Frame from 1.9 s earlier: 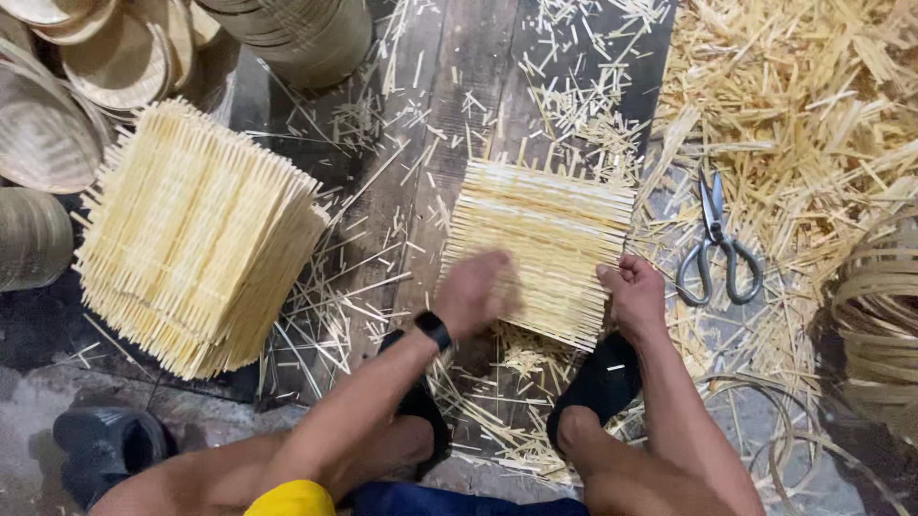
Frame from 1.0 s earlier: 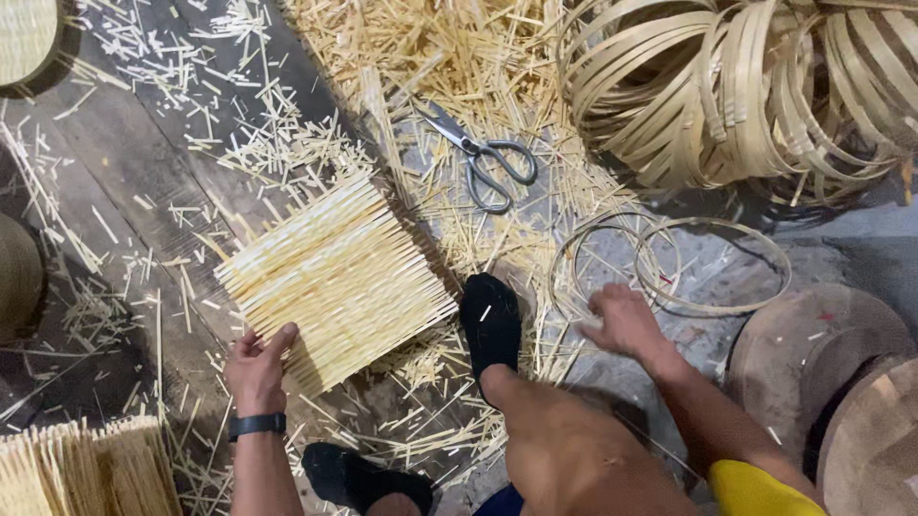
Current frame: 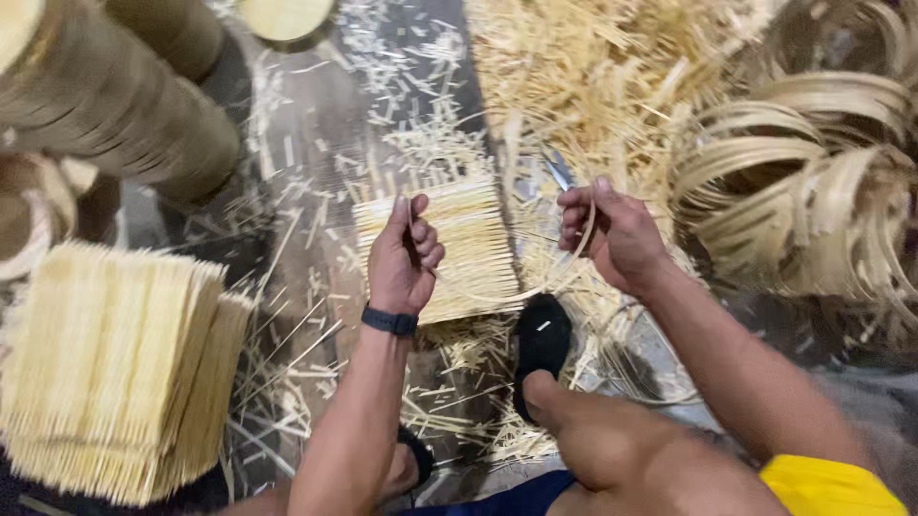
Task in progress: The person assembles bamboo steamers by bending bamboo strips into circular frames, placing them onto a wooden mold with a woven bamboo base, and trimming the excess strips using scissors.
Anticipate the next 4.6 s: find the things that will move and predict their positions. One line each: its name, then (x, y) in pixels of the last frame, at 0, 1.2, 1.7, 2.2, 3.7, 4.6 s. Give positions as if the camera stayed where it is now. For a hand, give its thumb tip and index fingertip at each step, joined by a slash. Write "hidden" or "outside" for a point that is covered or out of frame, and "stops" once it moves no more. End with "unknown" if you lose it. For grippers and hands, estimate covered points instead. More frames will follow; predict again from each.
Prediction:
thin bamboo hoop: (502, 236) (477, 203) (467, 242) (466, 265) (452, 251) (450, 261)
left hand: (397, 197)/(424, 200) (423, 256)/(434, 263) (362, 225)/(385, 237) (375, 228)/(379, 251) (391, 258)/(382, 255) (395, 258)/(387, 254)
right hand: (607, 174)/(575, 201) (529, 154)/(494, 183) (520, 183)/(523, 222) (496, 191)/(498, 226) (494, 231)/(502, 225) (472, 249)/(481, 228)

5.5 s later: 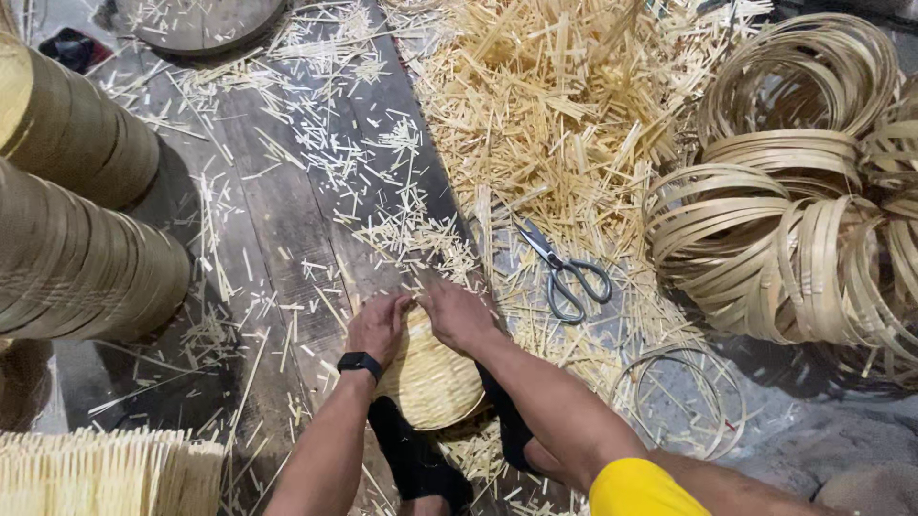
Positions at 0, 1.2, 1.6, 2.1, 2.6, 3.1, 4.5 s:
woven bamboo mat: (429, 365) (421, 340) (410, 361) (416, 341) (429, 351) (440, 358) (430, 364)
thin bamboo hoop: (429, 365) (422, 344) (411, 365) (414, 343) (430, 354) (438, 358) (430, 364)
large metal scissors: (556, 264) (556, 264) (546, 264) (549, 301) (535, 340) (500, 320) (490, 312)
round wooden mold with block handle: hidden (419, 334) (410, 359) (414, 340) (429, 351) (439, 356) (435, 362)
left hand: (404, 298)/(404, 296) (430, 391)/(430, 370) (439, 369)/(371, 352) (459, 367)/(420, 313) (460, 354)/(385, 337) (464, 374)/(407, 322) (461, 392)/(414, 330)
right hand: (418, 302)/(426, 268) (596, 302)/(612, 295) (560, 314)/(582, 291) (554, 330)/(557, 320) (534, 358)/(550, 335) (526, 328)/(537, 320) (509, 322)/(522, 303)

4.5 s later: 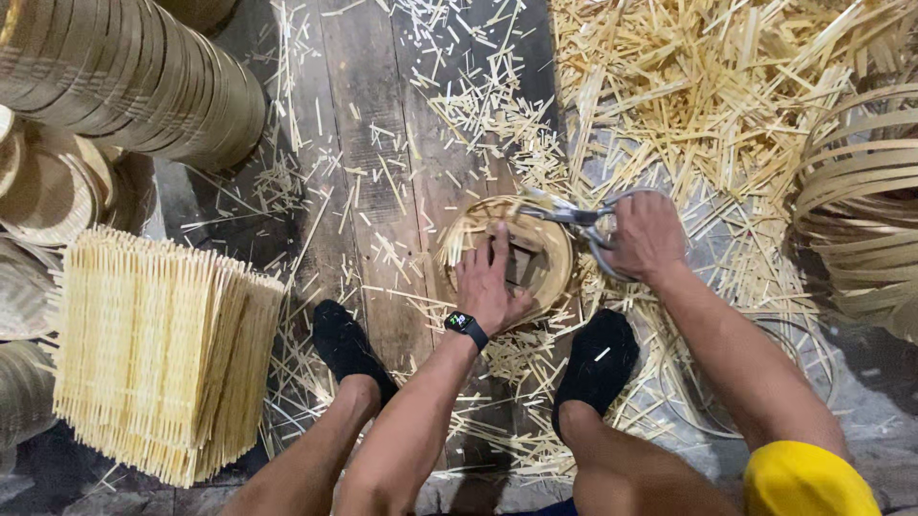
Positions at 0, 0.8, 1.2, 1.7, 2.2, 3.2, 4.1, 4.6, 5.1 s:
woven bamboo mat: (503, 259) (491, 263) (491, 264) (497, 272) (498, 266) (502, 278) (501, 286) (502, 285) (508, 276)
thin bamboo hoop: (503, 259) (491, 263) (491, 264) (497, 272) (498, 266) (502, 278) (501, 286) (502, 285) (508, 276)
large metal scissors: (585, 219) (588, 222) (596, 238) (582, 230) (574, 227) (563, 228) (560, 234) (566, 237) (630, 234)
round wooden mold with block handle: (509, 259) (494, 263) (493, 262) (501, 272) (499, 266) (505, 276) (507, 286) (507, 285) (508, 275)
left hand: (528, 297)/(496, 219) (531, 276)/(489, 238) (529, 279)/(501, 243) (521, 311)/(523, 269) (540, 284)/(491, 233) (520, 310)/(528, 256) (529, 323)/(531, 265) (531, 318)/(533, 266) (525, 278)/(468, 236)
right hand: (605, 237)/(629, 220) (603, 240)/(632, 223) (596, 258)/(638, 237) (598, 246)/(625, 232) (589, 248)/(618, 224) (596, 238)/(612, 225) (582, 247)/(606, 234) (589, 250)/(607, 232) (623, 251)/(657, 244)

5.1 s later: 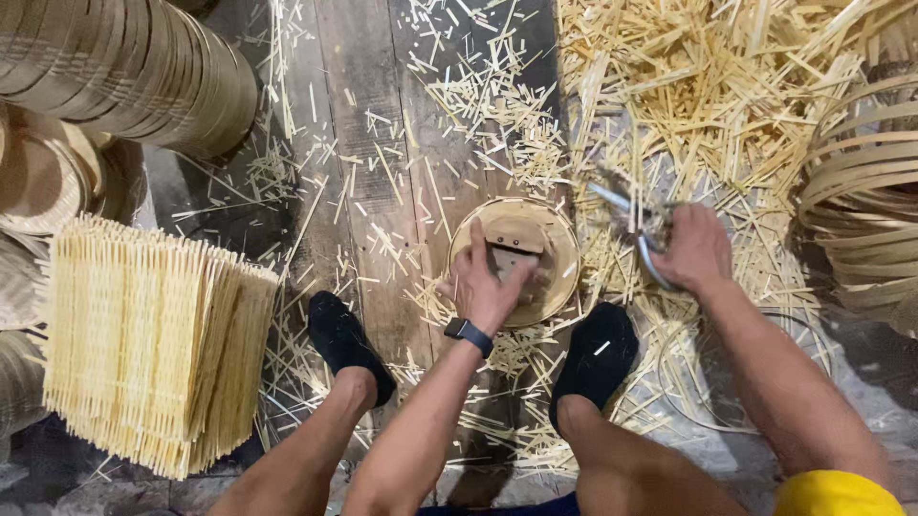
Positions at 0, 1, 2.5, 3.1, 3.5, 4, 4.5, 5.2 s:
woven bamboo mat: (514, 262) (524, 266) (532, 266) (521, 246) (520, 234) (533, 231) (484, 263) outside
thin bamboo hoop: (514, 262) (524, 266) (532, 266) (521, 246) (520, 234) (533, 231) (484, 263) outside
large metal scissors: (641, 221) (626, 216) (685, 172) stops
round wooden mold with block handle: (514, 261) (526, 262) (530, 269) (517, 249) (539, 253) (542, 250) (647, 263) (852, 439)
left hand: (531, 264)/(474, 220) (539, 277)/(506, 218) (473, 256)/(466, 256) (493, 287)/(494, 286) (492, 266)/(480, 228) (488, 256)/(486, 229) (427, 270)/(424, 260) (245, 362)/(230, 321)
right hand: (633, 238)/(669, 231) (637, 243)/(660, 245) (590, 266)/(594, 269) (562, 281)/(567, 292) (532, 272)/(557, 234) (556, 258)/(568, 242) (704, 266)/(653, 245) (826, 427)/(782, 357)

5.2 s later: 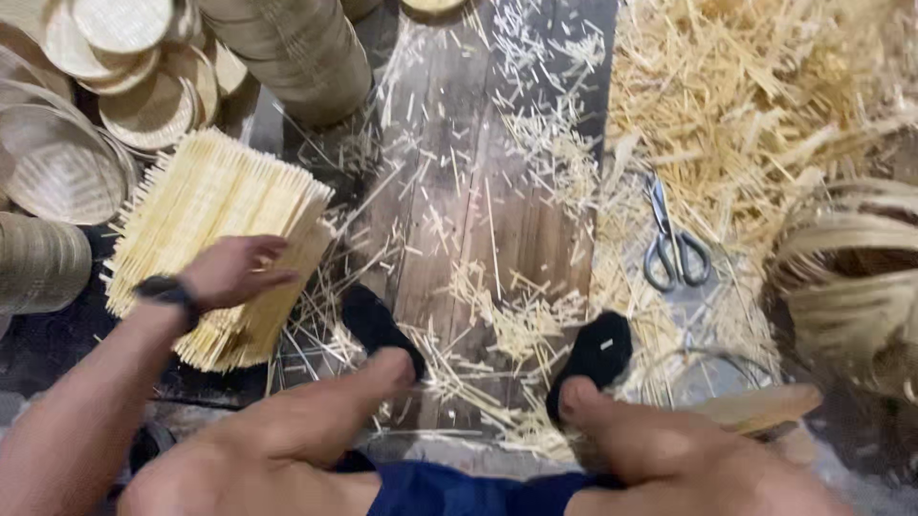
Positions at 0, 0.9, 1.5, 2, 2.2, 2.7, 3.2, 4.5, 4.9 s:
round wooden mold with block handle: (753, 413) outside outside hidden hidden hidden (639, 305) hidden hidden
woven bamboo mat: (215, 226) (215, 226) (215, 226) (215, 226) (215, 226) (215, 226) (170, 250) (522, 260) (521, 258)
left hand: (293, 281)/(282, 252) (318, 491)/(315, 475) (323, 474)/(328, 458) (316, 455)/(313, 421) (355, 454)/(350, 447) (352, 459)/(348, 457) (220, 292)/(183, 278) (505, 326)/(509, 306) (466, 267)/(461, 263)
right hand: (737, 395)/(708, 360) (615, 322)/(605, 298) (556, 270)/(555, 255) (536, 261)/(537, 249) (541, 260)/(542, 248) (564, 274)/(562, 261) (589, 271)/(581, 258) (575, 282)/(580, 280) (570, 283)/(577, 280)

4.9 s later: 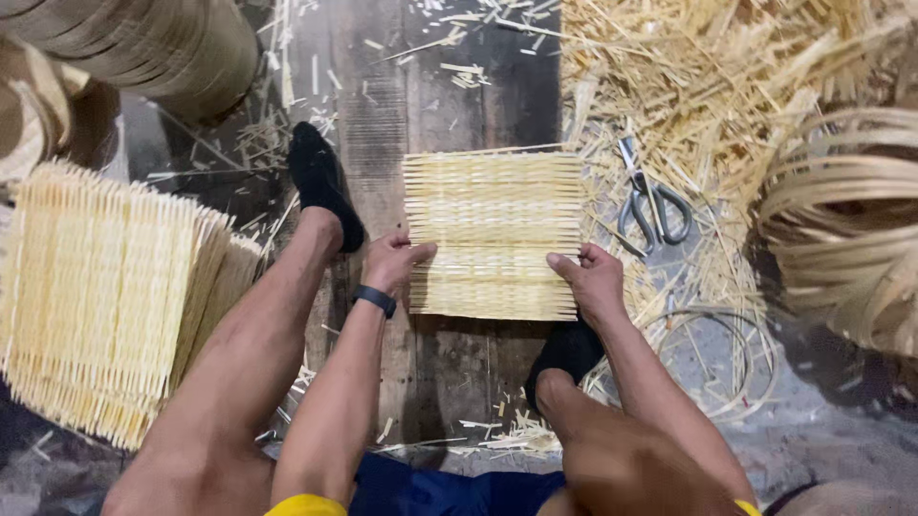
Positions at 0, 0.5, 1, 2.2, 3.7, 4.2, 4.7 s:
thin bamboo hoop: (713, 361) (713, 361) (714, 384) (535, 270) (511, 269) (503, 233) (496, 232)
left hand: (430, 249)/(423, 241) (404, 244)/(395, 234) (364, 204)/(348, 194) (458, 198)/(488, 212) (434, 186)/(452, 213) (429, 217)/(428, 210) (431, 227)/(422, 218)
right hand: (552, 258)/(559, 251) (704, 333)/(710, 329) (788, 374)/(792, 367) (602, 208)/(597, 200) (606, 250)/(591, 261) (574, 224)/(583, 214) (564, 222)/(573, 216)

